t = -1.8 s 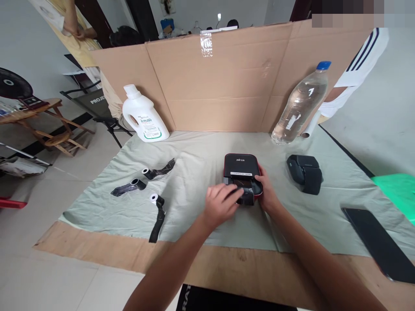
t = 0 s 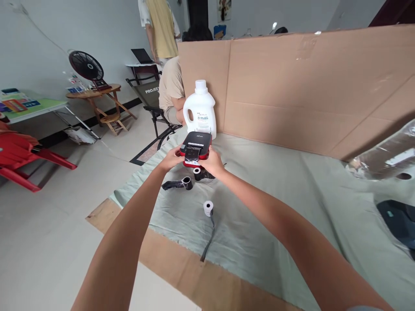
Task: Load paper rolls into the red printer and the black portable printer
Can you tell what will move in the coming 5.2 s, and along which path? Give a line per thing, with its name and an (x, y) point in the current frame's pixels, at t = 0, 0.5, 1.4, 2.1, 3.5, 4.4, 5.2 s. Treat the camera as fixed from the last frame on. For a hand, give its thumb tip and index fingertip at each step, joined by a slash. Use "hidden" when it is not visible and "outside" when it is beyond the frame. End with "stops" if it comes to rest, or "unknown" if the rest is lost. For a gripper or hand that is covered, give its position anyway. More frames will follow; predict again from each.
black portable printer: (399, 223) (399, 223) (358, 219) (318, 231) (325, 234) (334, 230) (329, 232)
small narrow black paper roll: (223, 171) (223, 171) (223, 171) (223, 171) (223, 171) (217, 175) (206, 185)
left hand: (192, 158)/(192, 147) (193, 155)/(192, 152) (319, 235)/(328, 220) (292, 229)/(304, 215) (307, 231)/(308, 217) (310, 233)/(304, 215) (309, 233)/(303, 215)
right hand: (197, 161)/(201, 151) (200, 160)/(201, 146) (357, 236)/(395, 219) (315, 243)/(346, 222) (323, 221)/(315, 215) (215, 180)/(214, 177) (199, 172)/(197, 168)

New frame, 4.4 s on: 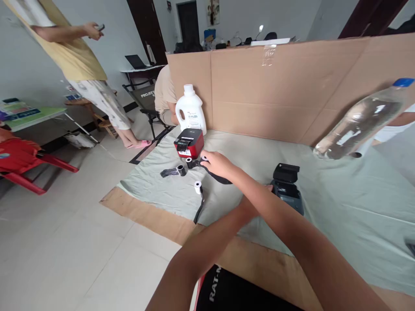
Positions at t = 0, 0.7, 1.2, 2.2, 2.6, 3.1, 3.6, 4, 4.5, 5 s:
black portable printer: (287, 190) (282, 191) (294, 204) (291, 198) (291, 198) (294, 201) (296, 199) (296, 196) (299, 200) (300, 197)
black paper roll with white end: (190, 163) (189, 158) (288, 172) (284, 189) (285, 189) (288, 191) (290, 190) (289, 189) (293, 192) (295, 191)
small narrow black paper roll: (205, 161) (197, 170) stops
right hand: (202, 162)/(201, 161) (191, 159)/(189, 157) (299, 175)/(294, 171) (292, 190)/(288, 183) (294, 186)/(290, 179) (297, 179)/(296, 177) stops

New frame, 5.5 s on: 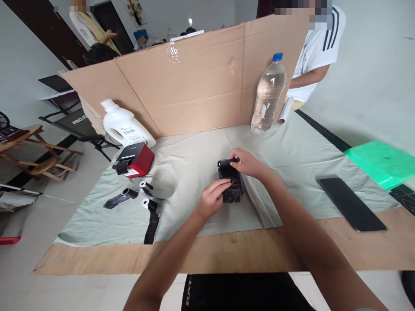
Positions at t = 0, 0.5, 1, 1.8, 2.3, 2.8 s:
black portable printer: (230, 180) (234, 182) (235, 184) (233, 182) (231, 186) (273, 149)
left hand: (225, 190)/(234, 186) (223, 171)/(225, 168) (229, 207)/(241, 204) (233, 209)/(242, 207) (235, 211)/(244, 208) (241, 217)/(245, 207)
right hand: (233, 164)/(232, 161) (234, 163)/(232, 161) (233, 164)/(232, 162) (231, 175)/(232, 167) (219, 186)/(228, 166) (266, 151)/(278, 137)

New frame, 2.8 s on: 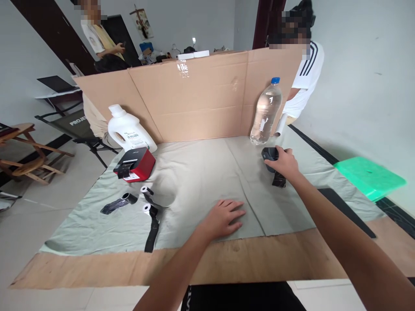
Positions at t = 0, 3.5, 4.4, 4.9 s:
red printer with black lid: (136, 165) (221, 175) (220, 176) (217, 173)
wide black paper roll: hidden hidden (221, 183) (218, 173)
left hand: (242, 224)/(246, 213) (207, 186)/(207, 176) (212, 191)/(216, 180) (213, 192)/(217, 182)
right hand: (265, 160)/(276, 148) (221, 191)/(233, 165) (240, 177)/(236, 159) unknown

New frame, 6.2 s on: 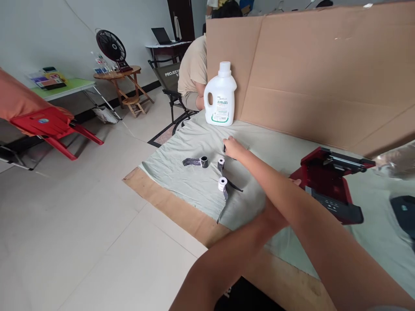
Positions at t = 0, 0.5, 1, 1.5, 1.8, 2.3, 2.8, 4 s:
red printer with black lid: (337, 194) (332, 187) (351, 205) (350, 193) (353, 194) (352, 196) (354, 201) (340, 197)
wide black paper roll: (226, 146) (230, 153) (388, 190) (327, 190) (326, 195) (337, 202) (340, 203) hidden
right hand: (227, 149)/(224, 146) (227, 156)/(226, 155) (396, 180)/(366, 172) (324, 182)/(313, 177) (324, 184)/(316, 182) (379, 167)/(370, 162) (355, 198)/(347, 194) (351, 201)/(333, 181)

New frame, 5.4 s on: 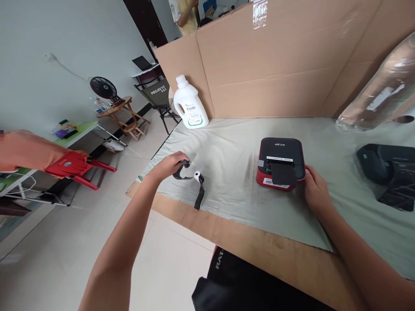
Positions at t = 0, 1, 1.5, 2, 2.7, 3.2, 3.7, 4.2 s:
red printer with black lid: (281, 163) (281, 164) (253, 150) (192, 136) (194, 138) stops
black portable printer: (386, 169) (386, 169) (386, 169) (386, 169) (386, 169) (383, 160) (360, 160) (270, 170)
left hand: (182, 165)/(190, 163) (235, 162)/(239, 158) (235, 148)/(242, 145) unknown
right hand: (303, 170)/(293, 166) (305, 171)/(296, 162) (255, 171)/(264, 146) (193, 147)/(201, 131) (192, 149)/(202, 134) (323, 152)/(350, 138) (340, 165)/(381, 157) (259, 175)/(287, 161)

